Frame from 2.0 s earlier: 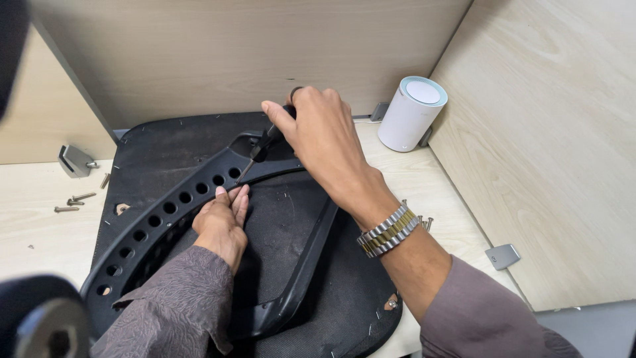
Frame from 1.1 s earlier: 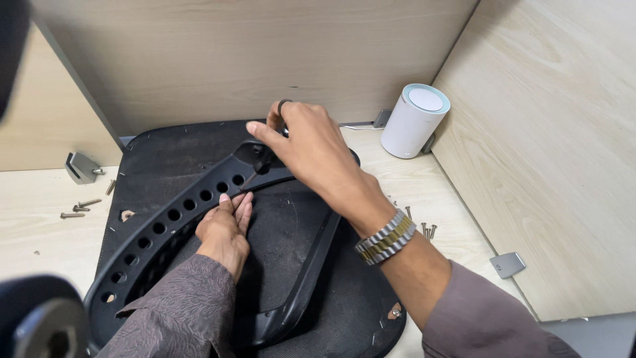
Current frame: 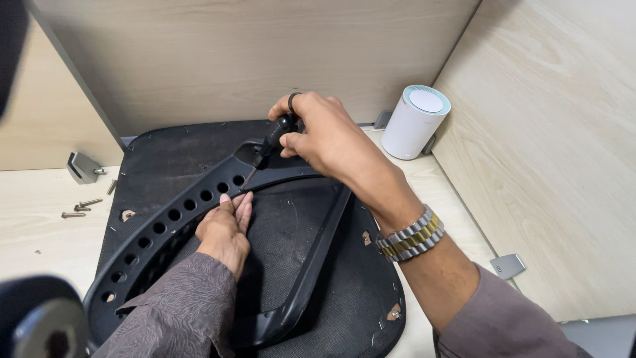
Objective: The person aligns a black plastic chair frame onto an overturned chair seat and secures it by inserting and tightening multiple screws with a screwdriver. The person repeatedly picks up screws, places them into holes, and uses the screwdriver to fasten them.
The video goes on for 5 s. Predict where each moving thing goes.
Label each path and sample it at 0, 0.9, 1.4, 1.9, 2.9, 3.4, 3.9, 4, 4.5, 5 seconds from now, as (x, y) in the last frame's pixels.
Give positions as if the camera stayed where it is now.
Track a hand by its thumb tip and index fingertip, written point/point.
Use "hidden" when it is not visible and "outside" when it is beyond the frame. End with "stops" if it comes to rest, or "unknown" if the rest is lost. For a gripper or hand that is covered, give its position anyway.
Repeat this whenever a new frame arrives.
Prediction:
black-handled screwdriver: (270, 142) (266, 147) (269, 159) (258, 145) (262, 147) (260, 150) (261, 153) (262, 154) (264, 148) (267, 156)
right hand: (276, 134)/(271, 114) (268, 139)/(282, 133) (267, 126)/(284, 143) (249, 126)/(282, 139) (254, 126)/(278, 148) (256, 139)/(258, 125) (255, 120)/(292, 148) (257, 116)/(293, 145) (269, 129)/(281, 125) (267, 116)/(283, 130)

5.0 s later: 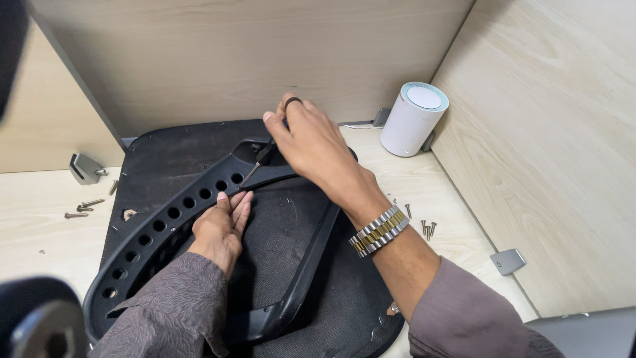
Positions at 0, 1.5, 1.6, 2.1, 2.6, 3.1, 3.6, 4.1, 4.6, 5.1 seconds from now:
black-handled screwdriver: (266, 152) (256, 150) (254, 155) (360, 120) (431, 200) (409, 193) (404, 193) (403, 196) (403, 197) (386, 174)
left hand: (220, 193)/(234, 196) (218, 195)/(233, 197) (218, 195)/(232, 198) (232, 199)/(245, 196) (319, 210)/(315, 213) (311, 225)/(311, 225) (298, 229)/(301, 229) (268, 231)/(275, 229) (267, 231)/(274, 230) (271, 226)/(276, 226)
right hand: (265, 112)/(282, 126) (256, 130)/(279, 139) (248, 128)/(277, 153) (395, 92)/(394, 111) (408, 189)/(416, 192) (395, 204)/(408, 199) (395, 204)/(404, 198) (394, 207)/(402, 202) (393, 209)/(403, 203) (365, 179)/(376, 188)

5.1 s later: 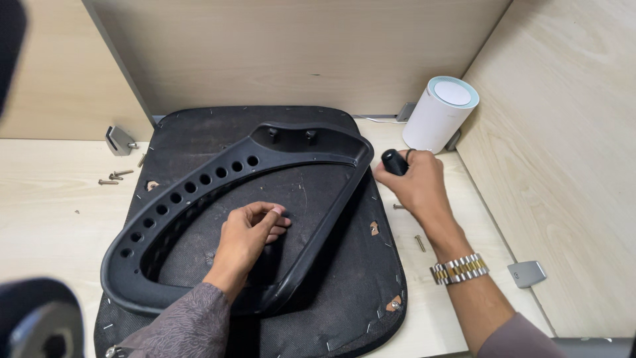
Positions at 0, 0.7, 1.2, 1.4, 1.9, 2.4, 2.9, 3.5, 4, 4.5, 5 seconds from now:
black-handled screwdriver: (397, 166) (316, 181) (315, 188) (317, 190) (323, 181) (320, 184) (307, 192) (312, 185) (313, 179) (314, 173) (333, 136)
tiny metal screw: hidden (294, 186) (288, 193) (290, 194) (293, 187) (291, 192) (282, 201) (288, 195) (292, 192) (291, 187) hidden
left hand: (277, 210)/(283, 211) (286, 185)/(296, 192) (284, 196)/(292, 199) (287, 196)/(296, 200) (287, 192)/(295, 194) (285, 195)/(294, 197) (277, 205)/(287, 205) (284, 197)/(292, 204) (286, 195)/(297, 201) (287, 189)/(297, 195) (295, 163)/(300, 168)
right hand: (375, 170)/(387, 180) (297, 184)/(307, 191) (289, 195)/(295, 195) (291, 197)/(296, 197) (295, 188)/(297, 188) (293, 193)/(295, 194) (285, 203)/(291, 198) (289, 196)/(299, 198) (290, 192)/(302, 196) (290, 184)/(301, 186) (320, 147)/(329, 148)

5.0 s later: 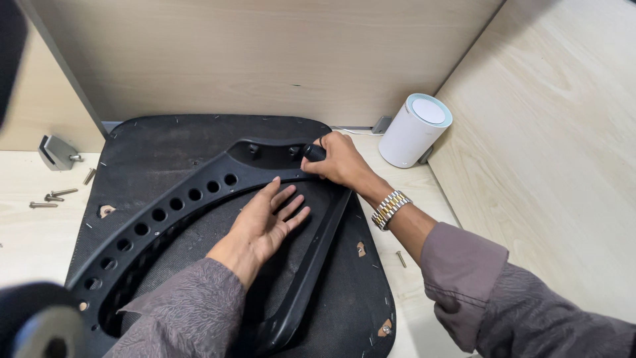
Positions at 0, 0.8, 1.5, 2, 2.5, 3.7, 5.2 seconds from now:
black-handled screwdriver: (317, 154) (308, 160) (309, 167) (354, 147) (351, 137) (332, 132) (316, 135)
left hand: (276, 183)/(280, 186) (268, 186)/(277, 180) (267, 187)/(277, 181) (274, 191)/(280, 183) (302, 195)/(289, 168) (297, 195)/(296, 172) (307, 168)/(302, 160)
right hand: (304, 166)/(312, 167) (300, 171)/(307, 166) (301, 178)/(304, 162) (330, 114)/(332, 123) (355, 90)/(361, 103) (335, 101)/(343, 94) (302, 148)/(313, 146)

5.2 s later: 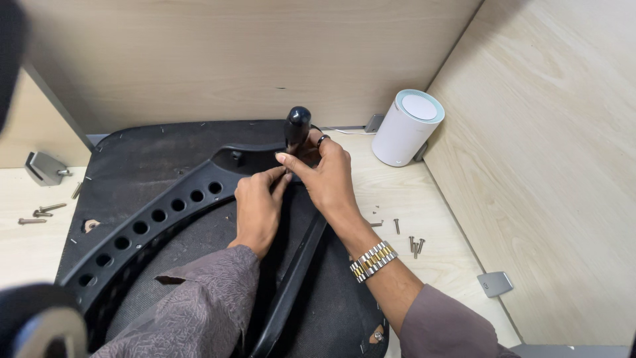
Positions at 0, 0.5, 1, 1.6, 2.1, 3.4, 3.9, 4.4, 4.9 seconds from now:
black-handled screwdriver: (294, 141) (294, 144) (295, 135) (289, 138) (305, 133) (302, 142) (273, 120) (304, 145) (313, 157)
black plastic chair frame with holes: (180, 213) (181, 211) (180, 211) (186, 214) (180, 215) (179, 215) (178, 216) (175, 226) (178, 230)
left hand: (288, 175)/(284, 167) (286, 173)/(285, 167) (286, 170)/(286, 171) (288, 170)/(282, 171) (267, 181)/(278, 164) (286, 175)/(282, 166) (285, 171)/(282, 165) (294, 198)/(292, 188) (295, 206)/(296, 194)
right hand: (280, 156)/(292, 152) (277, 157)/(281, 152) (283, 152)/(285, 140) (277, 155)/(288, 146) (291, 149)/(306, 142) (288, 172)/(297, 176) (321, 195)/(340, 156) (325, 236)/(352, 191) (311, 179)/(315, 148)

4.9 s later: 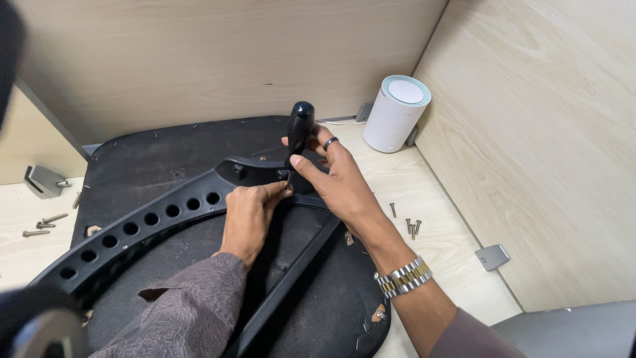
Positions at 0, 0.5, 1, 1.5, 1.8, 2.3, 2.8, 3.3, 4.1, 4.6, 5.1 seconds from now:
black-handled screwdriver: (297, 139) (301, 135) (292, 139) (302, 145) (303, 147) (284, 141) (286, 140) (286, 140) (289, 139) (284, 136) (282, 137)
black plastic chair frame with holes: (174, 219) (174, 218) (171, 220) (173, 219) (170, 220) (169, 219) (151, 229) stops
right hand: (296, 160)/(299, 131) (286, 149)/(299, 145) (277, 152)/(294, 143) (290, 165)/(293, 153) (284, 161)/(302, 157) (275, 161)/(271, 146) (265, 159)/(287, 155) (279, 163)/(276, 151) (279, 161)/(277, 150) (269, 158)/(291, 143) (277, 158)/(274, 150)

